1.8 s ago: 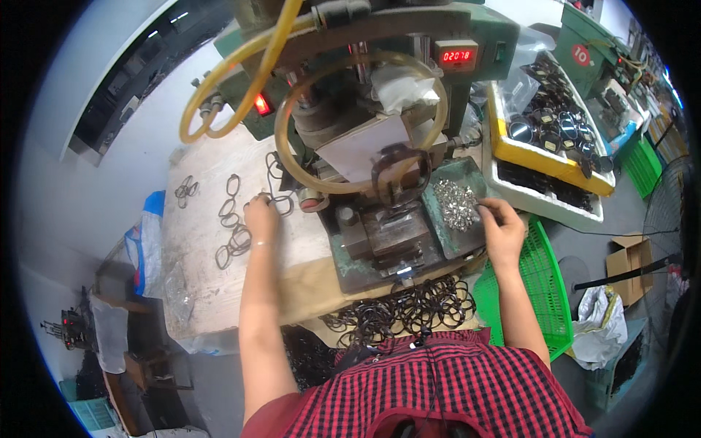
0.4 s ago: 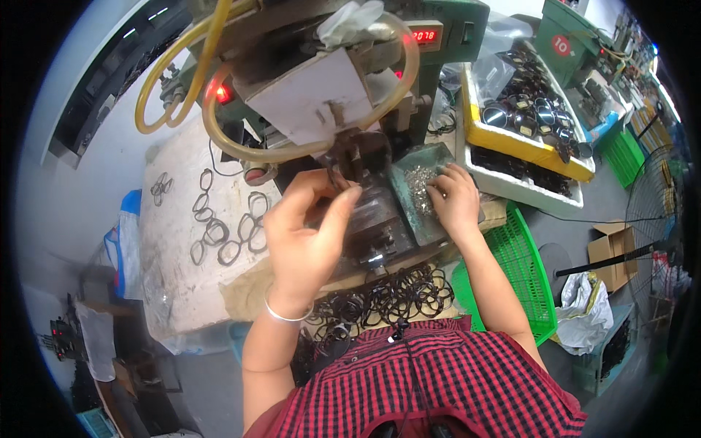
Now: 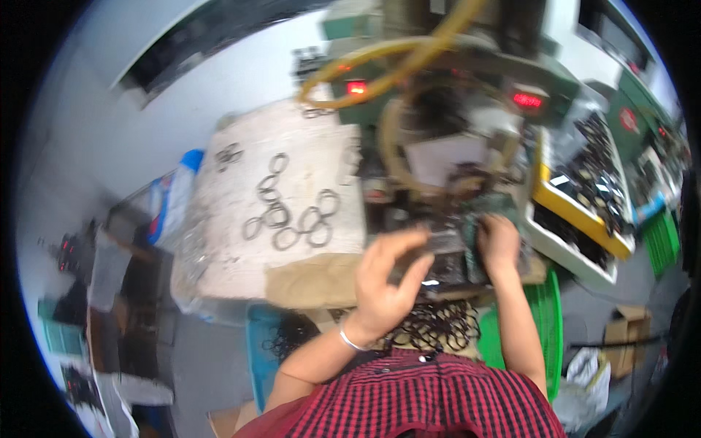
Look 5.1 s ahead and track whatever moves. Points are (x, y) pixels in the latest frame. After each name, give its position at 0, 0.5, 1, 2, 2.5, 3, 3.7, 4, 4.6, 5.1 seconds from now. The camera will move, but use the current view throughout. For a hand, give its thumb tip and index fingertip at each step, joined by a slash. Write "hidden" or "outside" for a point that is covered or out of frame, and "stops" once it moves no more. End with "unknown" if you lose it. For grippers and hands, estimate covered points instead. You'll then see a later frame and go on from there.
dark eyeglass frame: (298, 229) (294, 220) (321, 205) (450, 199) (463, 187) (463, 187) (463, 187) hidden hidden hidden
dark eyeglass frame: (274, 206) (274, 206) (274, 206) (274, 206) (274, 206) (271, 206) (312, 206) (317, 190) (457, 191) (464, 190)
left hand: (418, 253)/(410, 234) (301, 230)/(300, 228) (312, 213)/(311, 214) (431, 226)/(424, 216) (440, 228)/(432, 213) (266, 195)/(270, 191) (307, 206)/(305, 207) (303, 198)/(301, 197) (439, 219)/(432, 212) (353, 219)/(345, 203)
right hand: (483, 226)/(482, 221) (499, 228)/(500, 221) (468, 231)/(466, 217) (492, 236)/(497, 229) (491, 223)/(487, 210) (494, 225)/(496, 216) (456, 222)/(456, 204) (447, 221)/(455, 193) (489, 232)/(495, 221) (504, 226)/(507, 224)

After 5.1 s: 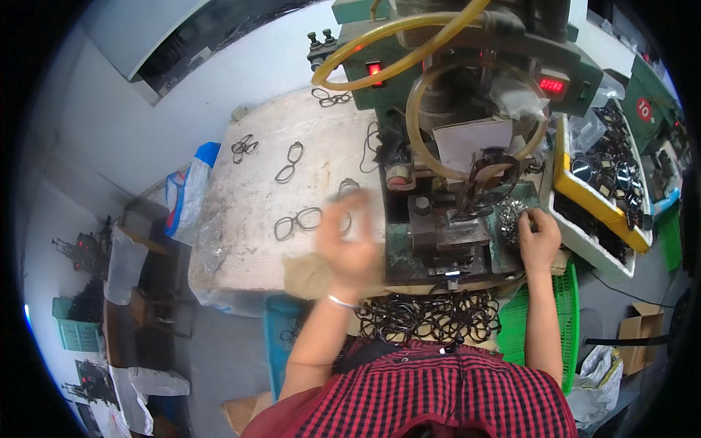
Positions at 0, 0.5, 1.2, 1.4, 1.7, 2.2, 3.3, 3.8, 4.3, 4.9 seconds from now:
dark eyeglass frame: (290, 163) (287, 165) (317, 211) (318, 190) (424, 201) (472, 175) (479, 177) (479, 177) hidden hidden
dark eyeglass frame: (297, 222) (297, 222) (297, 222) (297, 222) (297, 222) (297, 222) (299, 214) (349, 202) (325, 202) (482, 176)
left hand: (374, 207)/(365, 191) (284, 186)/(282, 185) (313, 206)/(315, 211) (314, 194)/(310, 187) (405, 230)/(396, 215) (466, 206)/(457, 194) (296, 209)/(294, 210) (342, 202)/(340, 199) (321, 212)/(309, 198) (464, 204)/(457, 194)
right hand: (526, 215)/(529, 214) (519, 214)/(520, 205) (479, 210)/(487, 188) (467, 209)/(478, 180) (482, 224)/(485, 196) (504, 211)/(507, 207) (549, 246)/(551, 241) (476, 212)/(486, 187) (469, 211)/(480, 183) (503, 222)/(508, 213)

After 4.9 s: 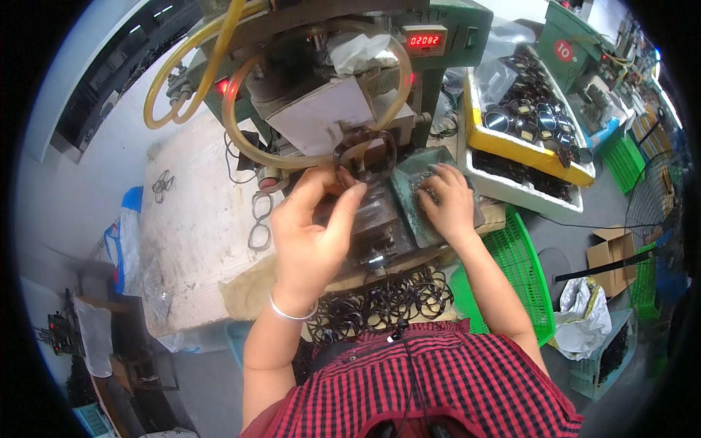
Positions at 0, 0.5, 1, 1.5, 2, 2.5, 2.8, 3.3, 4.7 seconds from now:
dark eyeglass frame: (261, 221) (261, 221) (241, 202) (247, 227) (240, 175) (183, 191) (166, 179) (235, 200) hidden
dark eyeglass frame: hidden hidden hidden hidden hidden (249, 110) (249, 110) (249, 110) (229, 171)
dark eyeglass frame: hidden hidden hidden hidden hidden (238, 112) (238, 112) (238, 112) (230, 190)
dark eyeglass frame: (163, 186) (163, 186) (163, 186) (163, 186) (163, 186) (163, 186) (167, 182) (230, 219) (230, 219)
left hand: (355, 190)/(345, 182) (245, 221)/(246, 211) (239, 210)/(244, 208) (224, 229)/(230, 227) (237, 193)/(233, 189) (183, 194)/(185, 193) (165, 181)/(166, 179) (233, 155)/(226, 152) (229, 170)/(232, 172)
right hand: (425, 193)/(428, 183) (440, 188)/(447, 177) (441, 183)/(447, 182) (432, 182)/(433, 175) (363, 198)/(370, 161) (453, 195)/(464, 173) (481, 200)/(497, 187) (499, 212)/(512, 205) (447, 189)/(448, 180)

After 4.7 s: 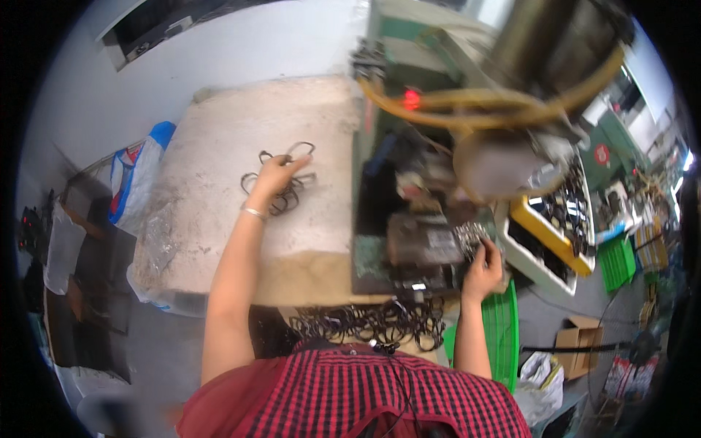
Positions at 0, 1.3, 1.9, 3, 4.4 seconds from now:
dark eyeglass frame: (291, 154) (478, 215) (478, 215) hidden hidden
dark eyeglass frame: (286, 173) (317, 185) (272, 165) (275, 196) (477, 211)
left hand: (294, 154)/(293, 156) (421, 245)/(415, 231) (257, 172)/(263, 168) (271, 207)/(269, 200) (421, 252)/(417, 233)
right hand: (482, 247)/(485, 239) (479, 230)/(481, 225) (495, 259)/(495, 253) (449, 255)/(462, 225) (473, 231)/(472, 228)

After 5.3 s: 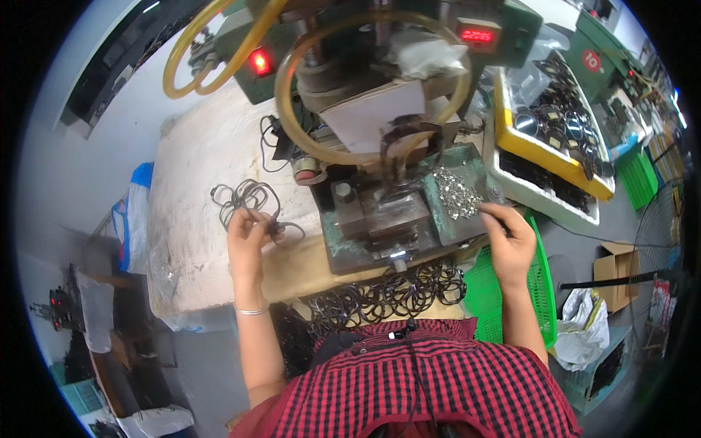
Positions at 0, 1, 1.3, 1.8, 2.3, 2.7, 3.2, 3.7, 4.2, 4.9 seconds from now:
dark eyeglass frame: (269, 218) (388, 165) (400, 149) (399, 145) (400, 145) (410, 146) (410, 146) hidden hidden hidden
dark eyeglass frame: (241, 201) (241, 201) (241, 201) (241, 201) (241, 201) (241, 201) (253, 195) (260, 185) (400, 151) (406, 150)
left hand: (265, 217)/(264, 215) (379, 200)/(367, 189) (389, 185)/(377, 176) (388, 183)/(375, 173) (386, 183)/(374, 176) (216, 193)/(213, 190) (249, 207)/(247, 209) (243, 192)/(240, 189) (387, 184)/(372, 177) (389, 186)/(375, 176)
right hand: (484, 218)/(483, 209) (453, 189)/(457, 174) (448, 178)/(451, 172) (462, 200)/(464, 196) (431, 169)/(433, 163) (468, 180)/(468, 171) (455, 201)/(451, 190) (394, 184)/(401, 152) (455, 193)/(459, 178) (466, 205)/(471, 200)

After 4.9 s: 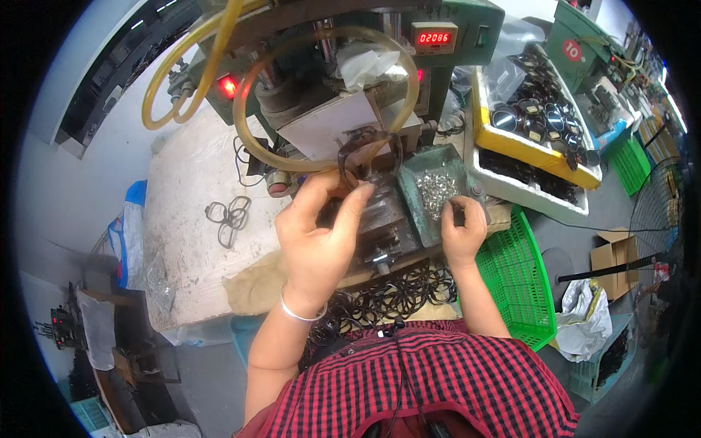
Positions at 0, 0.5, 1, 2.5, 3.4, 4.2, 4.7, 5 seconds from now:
dark eyeglass frame: (232, 223) (232, 223) (223, 215) (371, 155) (371, 155) hidden hidden hidden
dark eyeglass frame: (226, 215) (226, 215) (226, 215) (226, 215) (243, 201) (329, 186) (370, 153) (364, 150)
left hand: (362, 193)/(347, 185) (371, 199)/(354, 187) (227, 230)/(236, 224) (237, 200)/(232, 193) (236, 208)/(237, 205) (328, 230)/(308, 206) (360, 188)/(351, 183) (300, 227)/(290, 219)
right hand: (448, 207)/(453, 201) (446, 188)/(446, 181) (407, 182)/(402, 168) (449, 187)/(455, 186) (422, 191)/(419, 179) (399, 195)/(392, 174) (441, 189)/(446, 182) (453, 188)/(454, 179)

